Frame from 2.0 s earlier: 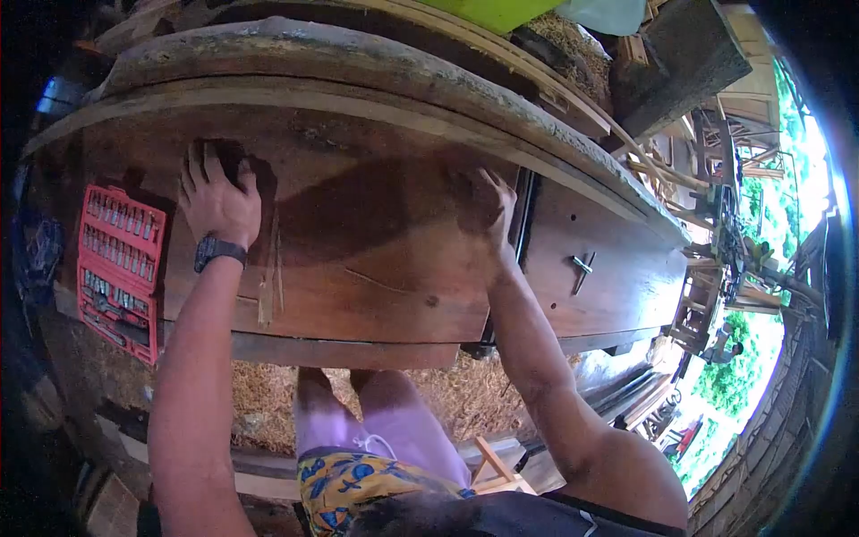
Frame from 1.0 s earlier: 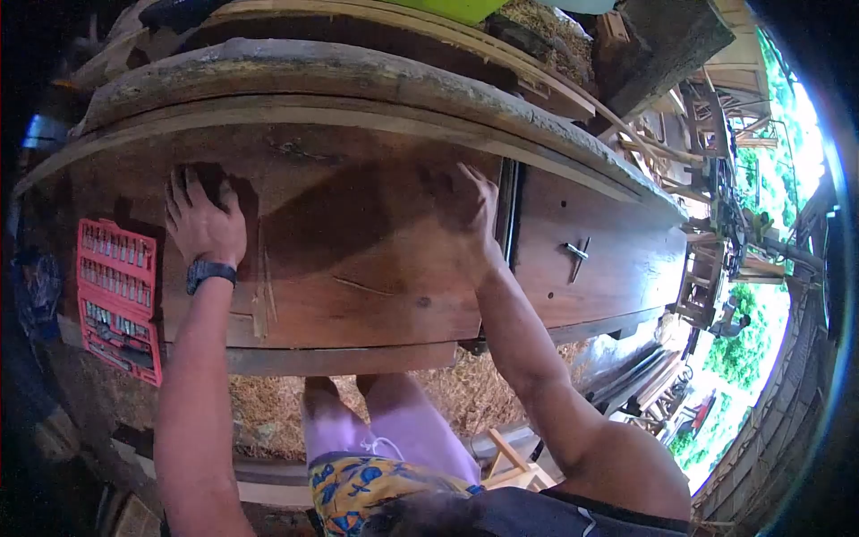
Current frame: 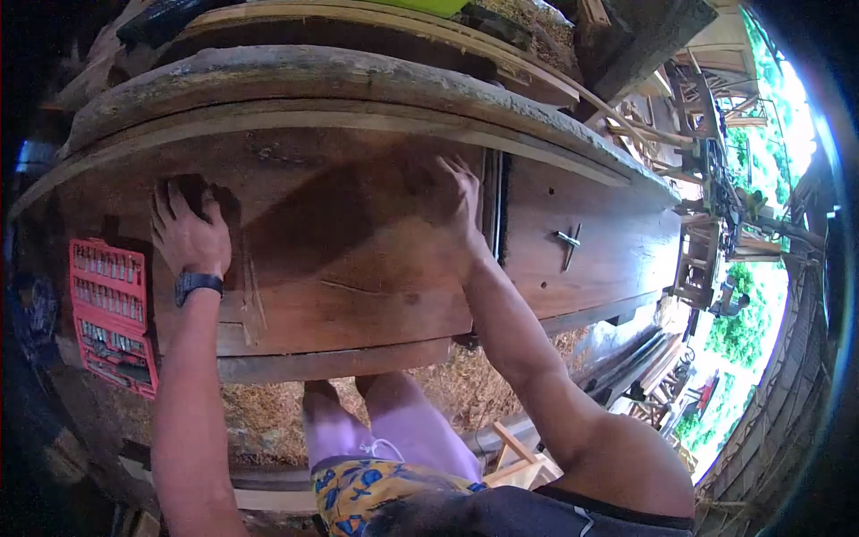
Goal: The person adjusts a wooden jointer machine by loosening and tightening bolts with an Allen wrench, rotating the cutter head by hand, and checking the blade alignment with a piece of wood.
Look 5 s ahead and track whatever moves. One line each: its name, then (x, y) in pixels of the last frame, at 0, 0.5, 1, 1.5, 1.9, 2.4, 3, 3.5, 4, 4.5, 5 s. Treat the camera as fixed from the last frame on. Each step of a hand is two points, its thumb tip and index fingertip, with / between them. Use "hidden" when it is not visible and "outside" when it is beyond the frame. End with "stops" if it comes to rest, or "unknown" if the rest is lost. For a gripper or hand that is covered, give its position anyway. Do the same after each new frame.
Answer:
metal T-handle wrench: (570, 242) (570, 242) (570, 242) (570, 242) (570, 242) (570, 242) (570, 242) (570, 242) (570, 242) (566, 241) (537, 228)
left hand: (204, 194)/(168, 182) (205, 194)/(168, 180) (203, 195)/(168, 180) (204, 195)/(168, 181) (205, 194)/(168, 181) (204, 195)/(168, 181) (204, 195)/(168, 182) (204, 195)/(168, 182) (206, 194)/(168, 179) (205, 191)/(168, 181) (309, 177)/(293, 160)
right hand: (424, 185)/(426, 159) (422, 179)/(422, 163) (421, 172)/(422, 156) (414, 177)/(425, 151) (410, 177)/(422, 154) (434, 173)/(434, 156) (416, 165)/(431, 158) (415, 175)/(427, 162) (459, 178)/(471, 165) (571, 242)/(571, 231) (543, 186)/(528, 206)

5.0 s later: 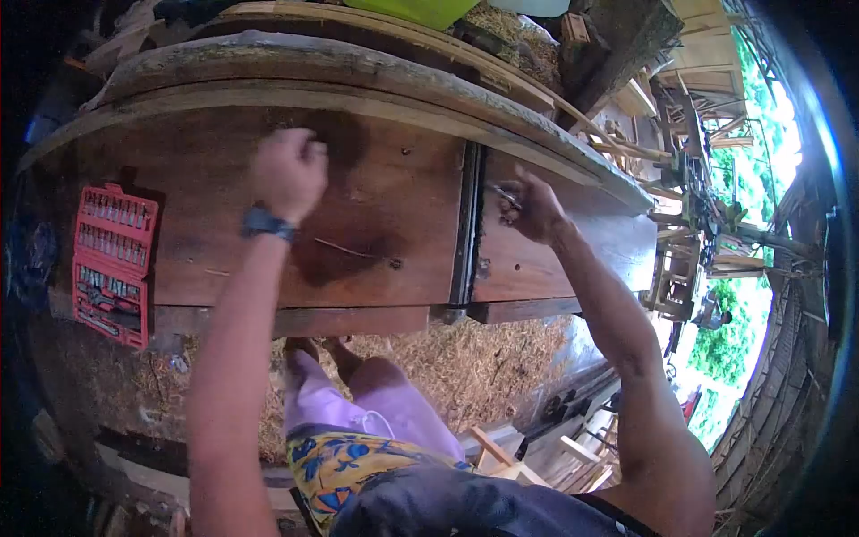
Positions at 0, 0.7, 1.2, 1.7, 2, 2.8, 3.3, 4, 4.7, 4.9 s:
metal T-handle wrench: (506, 197) (410, 139) (411, 140) (415, 143) (412, 135) (402, 136) (407, 143) (401, 135) stops
left hand: (319, 143)/(307, 130) (415, 153)/(412, 154) (413, 152)/(411, 157) (413, 160)/(414, 163) (413, 157)/(416, 160) stops
right hand: (515, 172)/(502, 189) (438, 153)/(420, 142) (443, 163)/(429, 150) (447, 177)/(449, 173) (425, 161)/(437, 157) (437, 156)/(428, 152) (432, 155)/(434, 155) (436, 159)/(423, 151) (439, 156)/(431, 144) (441, 157)/(430, 148)

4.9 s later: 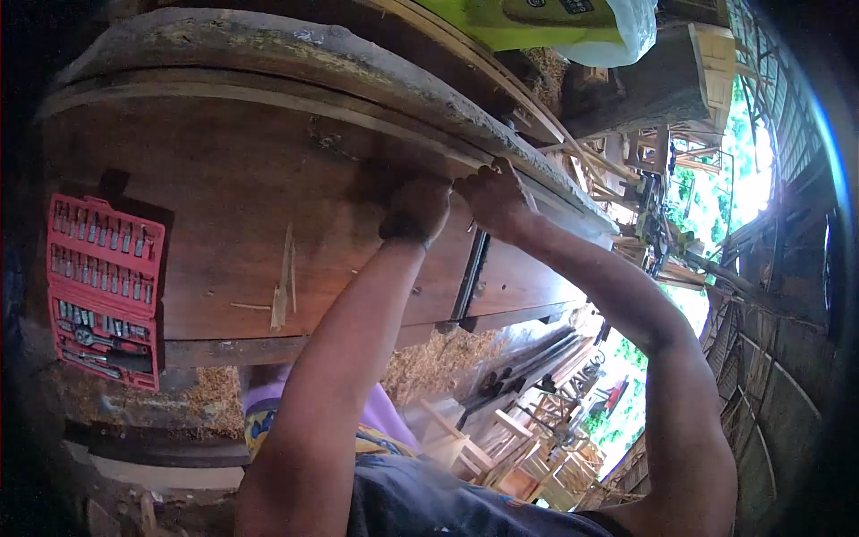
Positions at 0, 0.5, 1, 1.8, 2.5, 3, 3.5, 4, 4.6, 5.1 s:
metal T-handle wrench: (456, 185) (466, 189) (479, 186) (480, 197) stops
right hand: (477, 202)/(467, 190) (460, 190)/(451, 198) (499, 202)/(493, 178) (482, 199)/(489, 187) (478, 194)/(497, 202) (475, 188)/(485, 200) (492, 212)/(487, 186) (482, 198)/(480, 187) (486, 209)/(488, 185) (489, 197)/(494, 180)

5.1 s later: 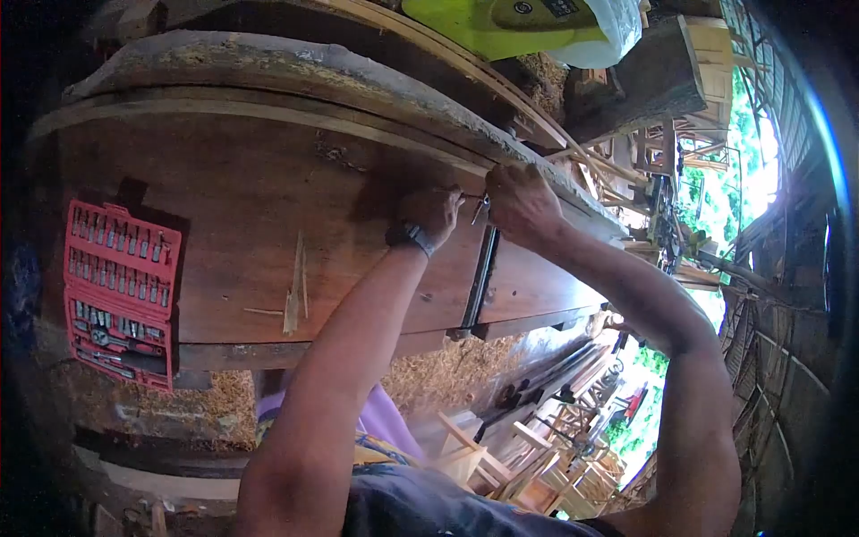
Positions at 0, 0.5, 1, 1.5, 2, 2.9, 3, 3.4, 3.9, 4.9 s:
right hand: (491, 201)/(496, 185) (477, 197)/(496, 183) (474, 196)/(496, 189) (469, 201)/(480, 221) (470, 195)/(488, 215) (478, 209)/(496, 179) (476, 216)/(491, 185) (473, 192)/(493, 204) (474, 183)/(485, 216) (485, 209)/(493, 178)

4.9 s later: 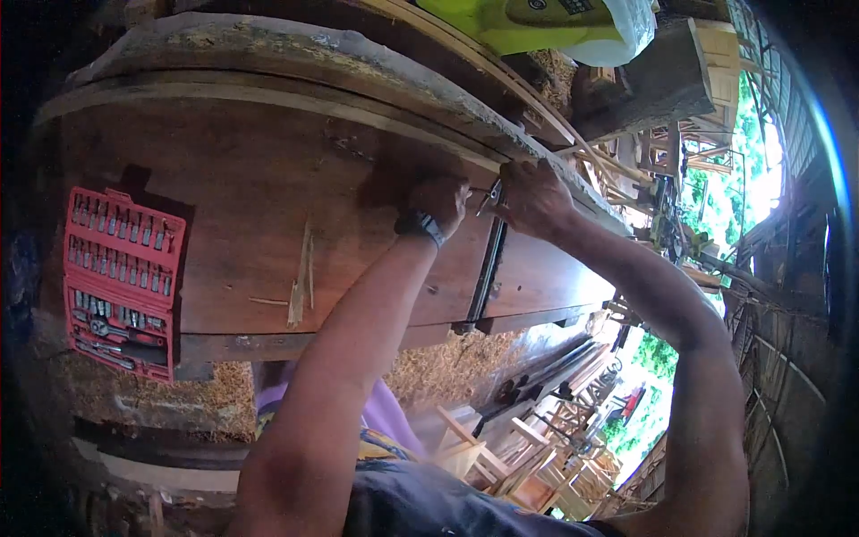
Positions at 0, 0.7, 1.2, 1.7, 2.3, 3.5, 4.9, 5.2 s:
metal T-handle wrench: (490, 193) (486, 196) (488, 193) (484, 191) (481, 190) (475, 194) (465, 187) (470, 188)
left hand: (468, 192)/(462, 193) (468, 191)/(460, 186) (471, 192)/(461, 188) (466, 194)/(457, 195) (467, 192)/(457, 190) (465, 194)/(457, 190) (288, 126)/(255, 106) (304, 119)/(247, 102)
right hand: (495, 203)/(503, 171) (481, 203)/(504, 186) (503, 205)/(503, 165) (482, 193)/(486, 202) (482, 182)/(487, 205) (479, 205)/(491, 194) (466, 204)/(455, 188) (474, 199)/(474, 192)

